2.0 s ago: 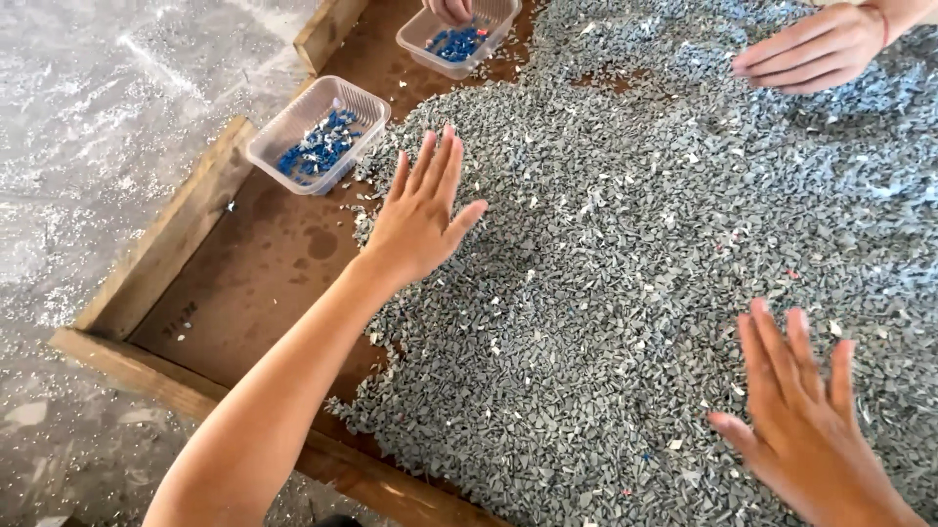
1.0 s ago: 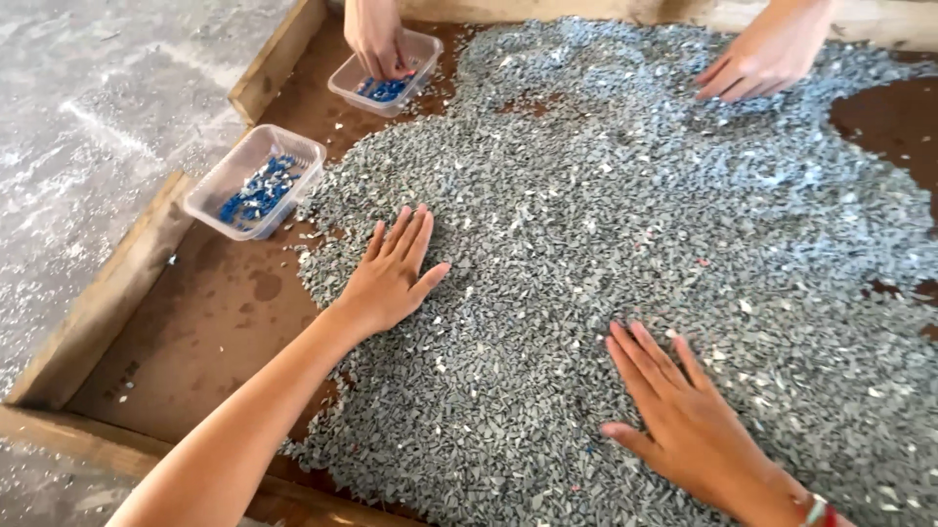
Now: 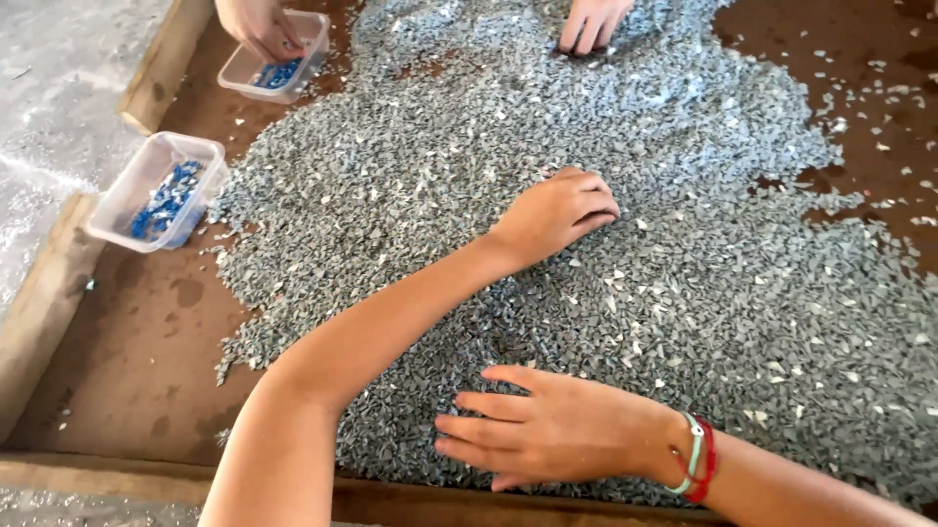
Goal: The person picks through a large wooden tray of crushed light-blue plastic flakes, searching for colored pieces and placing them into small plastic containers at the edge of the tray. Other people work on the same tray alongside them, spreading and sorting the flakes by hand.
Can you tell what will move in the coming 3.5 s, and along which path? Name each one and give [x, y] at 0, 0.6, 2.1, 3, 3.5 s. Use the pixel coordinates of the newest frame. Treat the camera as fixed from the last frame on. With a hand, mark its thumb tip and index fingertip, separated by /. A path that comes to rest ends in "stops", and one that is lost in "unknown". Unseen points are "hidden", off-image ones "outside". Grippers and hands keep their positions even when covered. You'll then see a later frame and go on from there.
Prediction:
left hand: [609, 219]/[613, 217] [596, 230]/[608, 218] [437, 236]/[463, 224] [416, 279]/[420, 244] [448, 312]/[459, 264]
right hand: [490, 492]/[438, 444] [485, 465]/[443, 436] [495, 423]/[463, 393] [512, 349]/[497, 289] [512, 344]/[510, 284]

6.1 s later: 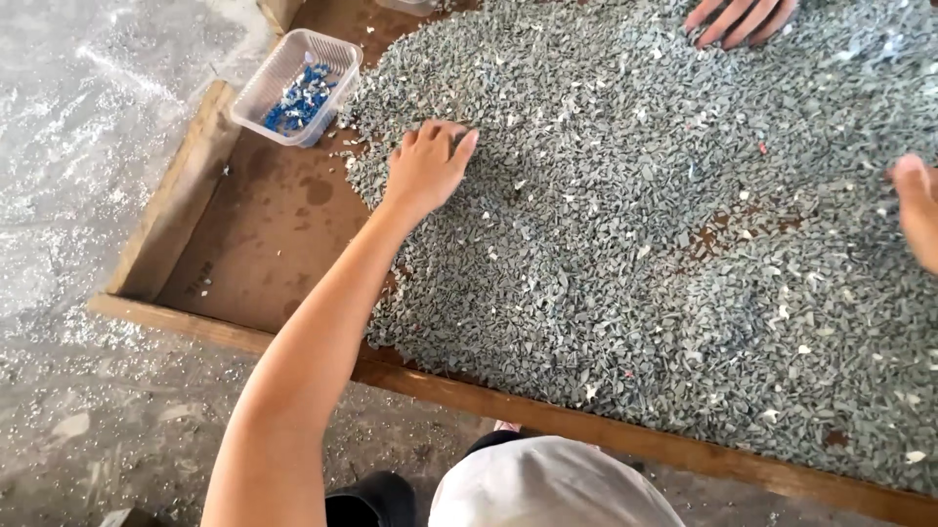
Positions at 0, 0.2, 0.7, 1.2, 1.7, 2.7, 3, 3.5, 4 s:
small blue and white plastic flakes: hidden hidden hidden [690, 170] [700, 228] [654, 275] [654, 276] [647, 284] [653, 274]
left hand: [473, 132]/[464, 129] [525, 160]/[523, 159] [611, 252]/[625, 252] [588, 228]/[606, 230] [618, 239]/[638, 224] [648, 274]/[650, 263] [643, 275]/[643, 259] [640, 280]/[644, 267] [638, 259]/[642, 267]
right hand: [896, 167]/[888, 176] [819, 168]/[784, 184] [699, 241]/[686, 217] [692, 181]/[692, 163] [699, 242]/[694, 226] [666, 285]/[659, 242] [667, 283]/[653, 246] [661, 285]/[642, 245] [668, 279]/[641, 243]

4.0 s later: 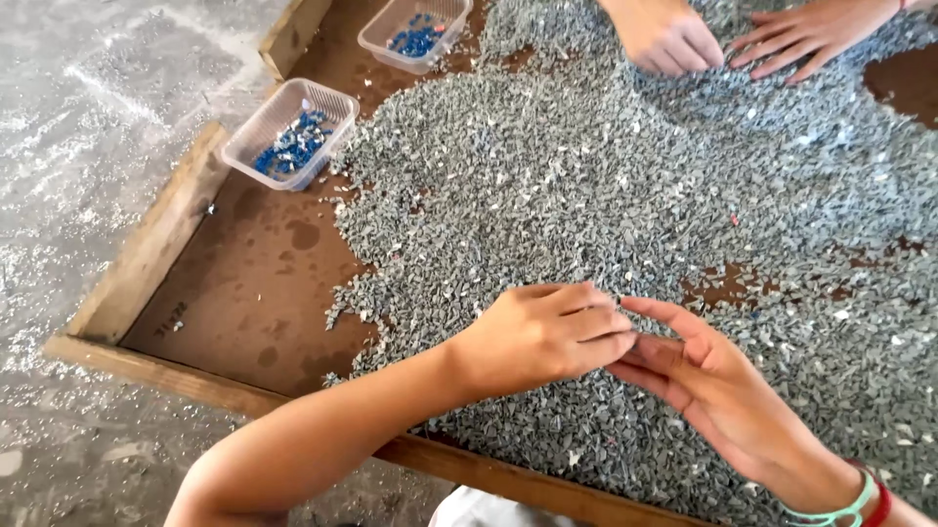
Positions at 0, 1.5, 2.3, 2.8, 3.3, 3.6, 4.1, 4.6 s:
small blue and white plastic flakes: [633, 340] [269, 131] hidden hidden hidden hidden hidden hidden
left hand: [619, 326]/[623, 334] [260, 139]/[263, 125] [426, 190]/[421, 183] [418, 211]/[423, 209] [446, 189]/[451, 183] [451, 189]/[453, 187] [443, 222]/[451, 217] [443, 193]/[472, 186]
right hand: [647, 344]/[621, 305] [676, 335]/[650, 311] [661, 379]/[633, 341] [681, 353]/[657, 318] [664, 355]/[638, 340] [639, 361]/[659, 359] [614, 411]/[661, 400] [738, 303]/[733, 295]

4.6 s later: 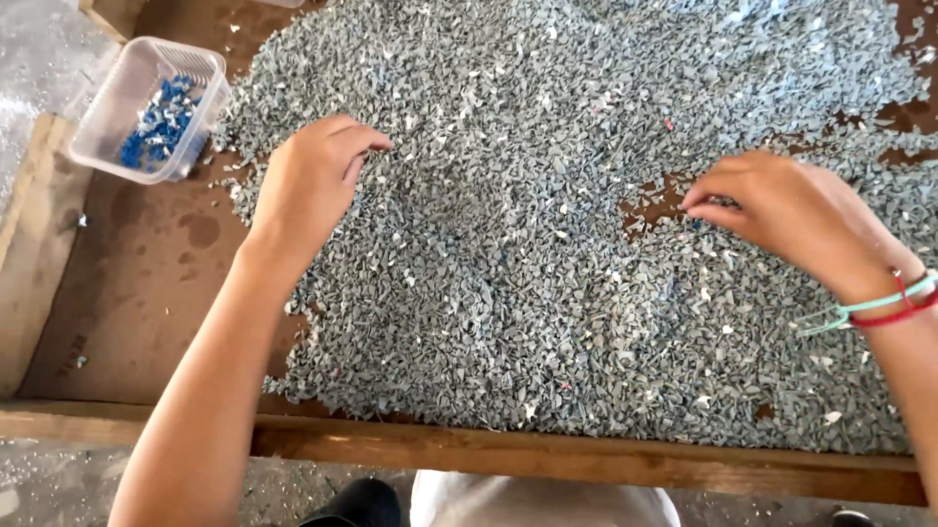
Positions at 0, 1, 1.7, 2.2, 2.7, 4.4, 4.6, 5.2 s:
left hand: [354, 158]/[386, 143] [350, 154]/[386, 147] [376, 162]/[399, 151] [565, 311]/[566, 314] [570, 310]/[577, 317] [240, 129]/[264, 111] [439, 167]/[434, 136] [521, 230]/[510, 223]
right hand: [693, 223]/[688, 214] [704, 227]/[693, 217] [703, 231]/[695, 223] [592, 288]/[589, 282] [577, 305]/[576, 303] unknown

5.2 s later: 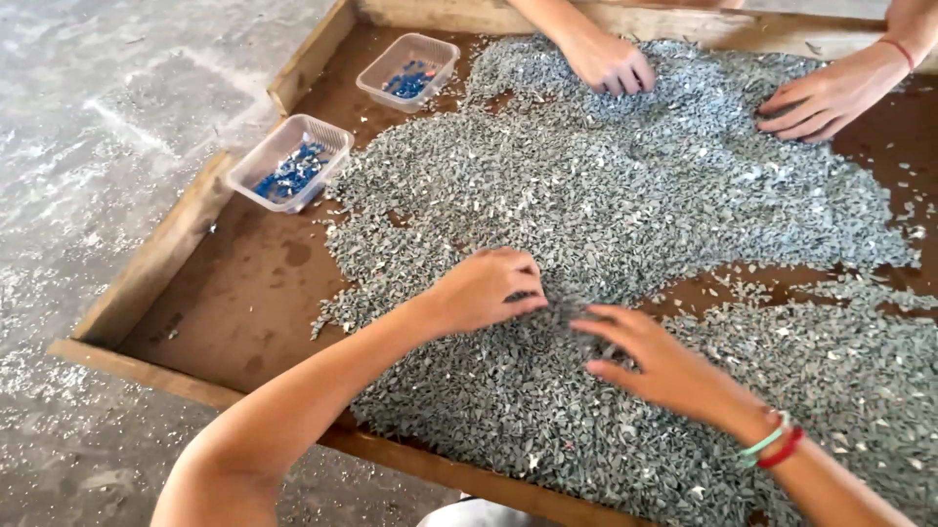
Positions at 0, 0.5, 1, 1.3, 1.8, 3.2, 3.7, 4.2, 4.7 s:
left hand: [544, 303]/[535, 298] [576, 203]/[564, 198] [576, 416]/[600, 377] [546, 353]/[552, 339] [544, 342]/[552, 306] [498, 313]/[511, 302] [505, 287]/[515, 277] [479, 413]/[536, 332] [487, 366]/[521, 344]
right hand: [581, 365]/[575, 326] [682, 289]/[681, 254] [753, 264]/[772, 242] [617, 307]/[608, 279] [590, 412]/[569, 364] [674, 368]/[652, 348] [662, 371]/[632, 306] [662, 448]/[609, 355] [676, 404]/[620, 374]

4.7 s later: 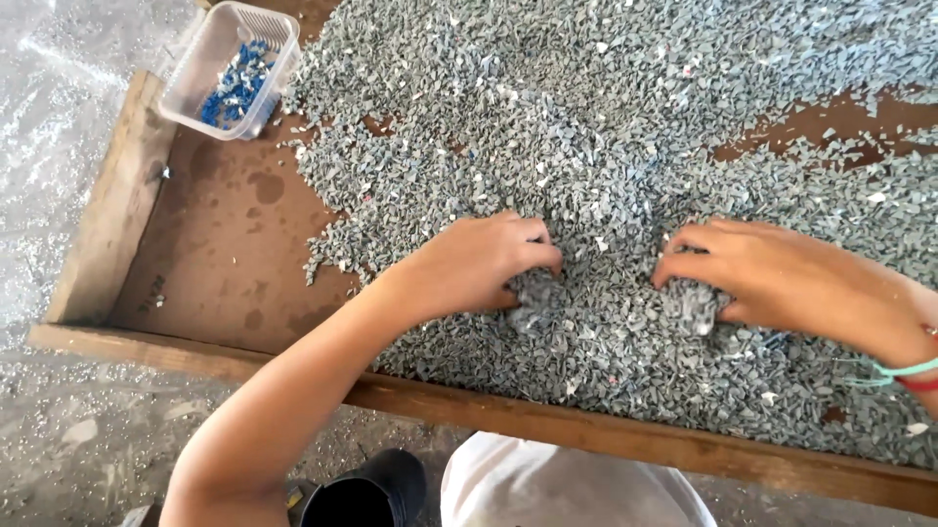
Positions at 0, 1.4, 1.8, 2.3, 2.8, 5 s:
left hand: [512, 302]/[548, 274] [479, 166]/[507, 175] [509, 181]/[531, 145] [507, 249]/[532, 276] [546, 249]/[570, 261] [484, 449]/[602, 403]
right hand: [734, 314]/[666, 288] [752, 174]/[744, 136] [767, 202]/[709, 166] [677, 251]/[645, 235] [698, 237]/[706, 240] [575, 17]/[588, 7]

